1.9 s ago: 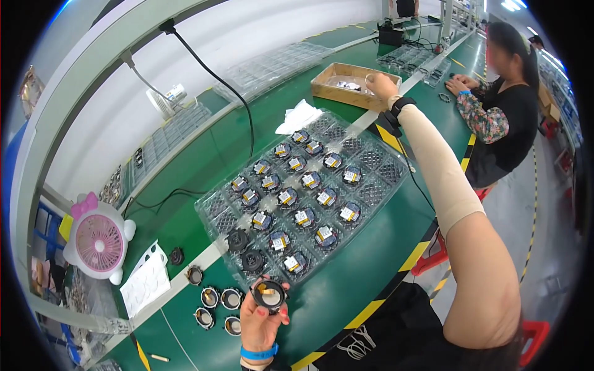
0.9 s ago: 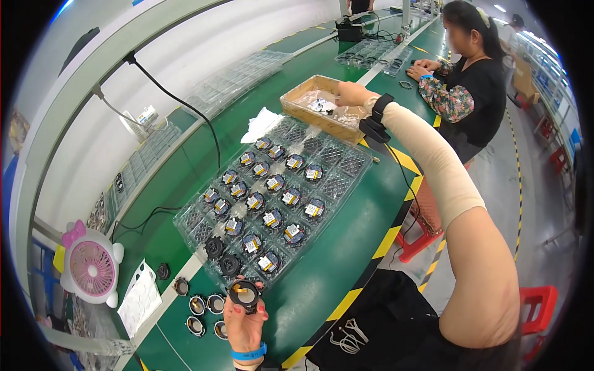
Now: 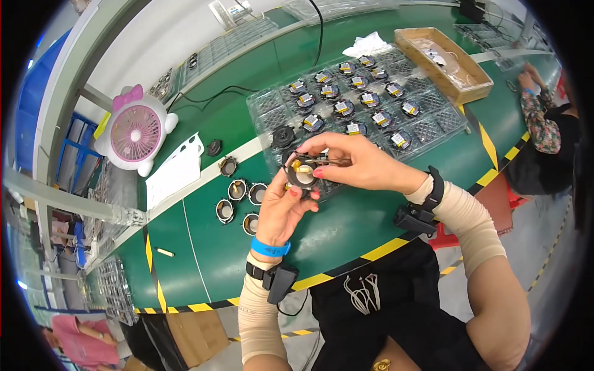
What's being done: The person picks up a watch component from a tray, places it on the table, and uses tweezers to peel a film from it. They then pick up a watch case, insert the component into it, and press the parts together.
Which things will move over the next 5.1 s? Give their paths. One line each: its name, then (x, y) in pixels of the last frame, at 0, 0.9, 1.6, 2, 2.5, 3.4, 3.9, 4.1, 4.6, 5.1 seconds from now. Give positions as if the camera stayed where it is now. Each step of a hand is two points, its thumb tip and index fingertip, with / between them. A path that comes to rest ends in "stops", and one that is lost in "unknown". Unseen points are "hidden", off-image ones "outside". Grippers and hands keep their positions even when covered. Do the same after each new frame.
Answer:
round black watch case: (303, 173) (322, 194) (330, 186) (332, 195) (334, 184) (331, 193) stops
round watch component with circuit board: hidden (295, 198) (292, 187) (296, 186) (299, 189) stops
metal tweezers with yellow end: (329, 161) (334, 176) (331, 174) (327, 194) (325, 205) (321, 216) stops
left hand: (295, 185)/(296, 157) (309, 191)/(310, 181) (295, 186)/(293, 170) (293, 185)/(293, 170) (300, 190)/(295, 173) (302, 188)/(303, 176) stops
right hand: (322, 173)/(302, 151) (326, 186)/(321, 174) (331, 177)/(328, 168) (333, 185)/(323, 179) (331, 191)/(320, 181) (331, 199)/(316, 187) (326, 197)/(320, 181) (333, 194)/(319, 182) stops

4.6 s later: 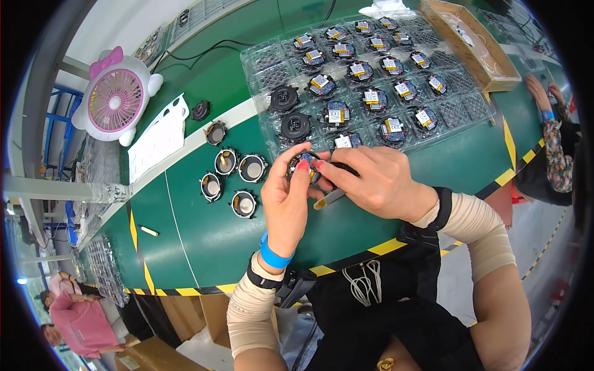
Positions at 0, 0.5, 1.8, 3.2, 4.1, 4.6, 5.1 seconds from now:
round watch component with circuit board: (304, 168) (305, 169) (313, 165) (319, 151) (320, 152) (298, 161) (310, 165)
metal tweezers with yellow end: (330, 198) (331, 199) (338, 196) (349, 178) (349, 176) (325, 190) (336, 190)
left hand: (302, 165)/(307, 144) (302, 165)/(307, 146) (319, 162)/(317, 149) (323, 150)/(321, 137) (324, 151)/(321, 136) (298, 164)/(294, 145) (305, 164)/(309, 142)
right hand: (345, 177)/(328, 164) (341, 178)/(328, 164) (348, 173)/(329, 164) (348, 161)/(335, 152) (348, 159)/(337, 151) (332, 169)/(311, 160) (344, 174)/(333, 159)

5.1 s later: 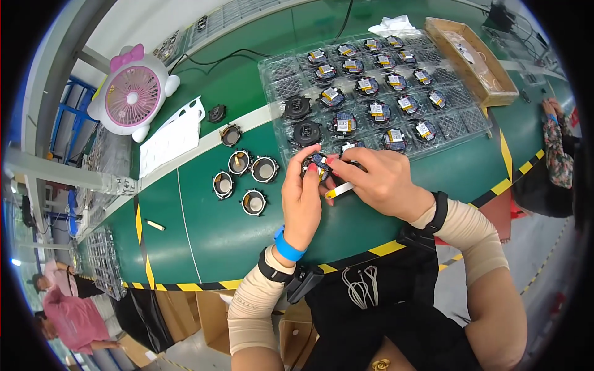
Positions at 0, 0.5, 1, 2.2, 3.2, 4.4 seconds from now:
round black watch case: (353, 168) (348, 169) (347, 174) (333, 170) (335, 154) (302, 111)
round watch component with circuit board: (317, 167) (316, 167) (313, 170) (309, 163) (322, 161) (293, 140)
metal tweezers with yellow end: (340, 190) (336, 191) (336, 197) hidden (353, 145) (332, 83)
left hand: (313, 166)/(317, 147) (313, 167)/(317, 148) (321, 165)/(319, 150) (300, 155)/(299, 133) (336, 180)/(311, 135) (293, 150)/(272, 109)
right hand: (348, 177)/(338, 162) (349, 175)/(336, 164) (345, 182)/(336, 166) (333, 189)/(333, 158) (345, 166)/(326, 130) (313, 121)/(290, 85)

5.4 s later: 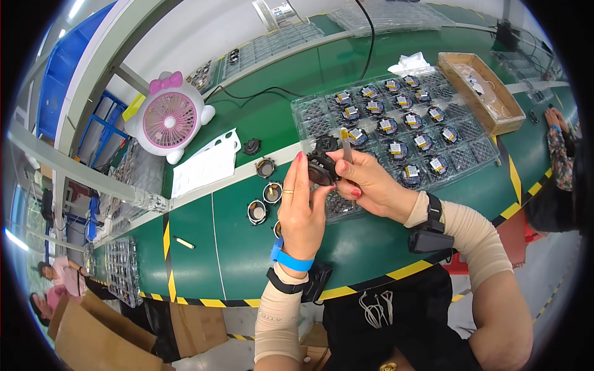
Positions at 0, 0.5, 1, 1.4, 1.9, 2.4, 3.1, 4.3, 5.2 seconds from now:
round black watch case: (324, 168) (323, 170) (323, 172) (322, 174) (321, 173) (320, 176) (317, 177) (361, 204) (383, 195)
round watch component with circuit board: (317, 174) (317, 175) (318, 177) (317, 177) (318, 177) (317, 178) (314, 178) (357, 206) (382, 198)
metal tweezers with yellow end: (347, 150) (348, 151) (348, 153) (349, 155) (350, 155) (348, 159) (346, 164) (366, 160) hidden
left hand: (318, 185)/(305, 154) (320, 186)/(305, 155) (323, 187)/(304, 158) (325, 188)/(305, 160) (325, 188)/(305, 160) (323, 188)/(303, 161) (320, 189)/(301, 164) (354, 209)/(346, 177) (379, 219)/(367, 180)
right hand: (338, 161)/(320, 160) (338, 162)/(322, 161) (335, 166)/(320, 163) (333, 171)/(319, 165) (332, 169)/(320, 165) (330, 175)/(319, 167) (329, 182)/(320, 169) (355, 190)/(349, 184) (372, 178)/(382, 171)

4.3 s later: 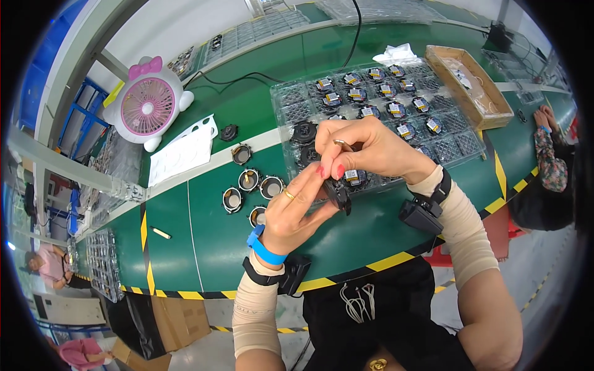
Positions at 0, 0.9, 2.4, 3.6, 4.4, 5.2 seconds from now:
round black watch case: (339, 193) (362, 184) (323, 167) stops
round watch component with circuit board: (334, 195) (361, 187) (319, 171) stops
metal tweezers with yellow end: (344, 147) hidden (347, 149) (352, 153) (357, 153) (360, 159)
left hand: (332, 199)/(323, 164) (357, 209)/(346, 168) (321, 181)/(304, 153) (322, 181)/(308, 159) (329, 183)/(310, 153) (328, 185)/(310, 157)
right hand: (332, 178)/(326, 171) (351, 166)/(362, 159) (336, 163)/(316, 154) (334, 165)/(318, 156) (344, 159)/(327, 153) (342, 163)/(324, 157)

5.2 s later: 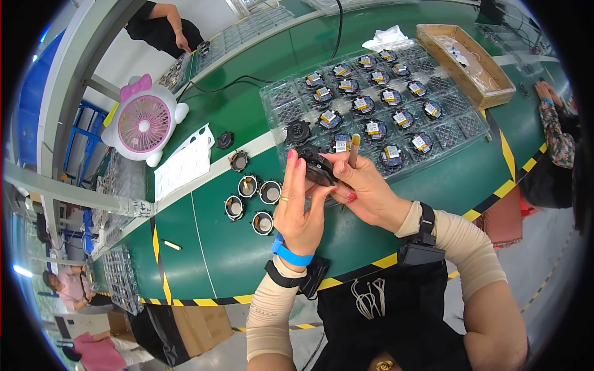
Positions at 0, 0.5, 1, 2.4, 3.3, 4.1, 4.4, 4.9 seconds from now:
round black watch case: (319, 168) (318, 169) (318, 169) (317, 176) (323, 188) (332, 182) (324, 179) (329, 171)
round watch component with circuit board: (316, 174) (315, 174) (315, 173) (314, 178) hidden (329, 185) (322, 182) (326, 174)
metal tweezers with yellow end: (354, 155) (354, 155) (353, 155) (353, 162) (351, 157) (352, 157) (349, 174) (349, 186)
right hand: (335, 161)/(317, 157) (336, 162)/(317, 158) (336, 162)/(316, 158) (331, 176)/(319, 170) (332, 179)/(320, 167) (339, 174)/(326, 159) (333, 188)/(321, 161) (330, 182)/(321, 158)

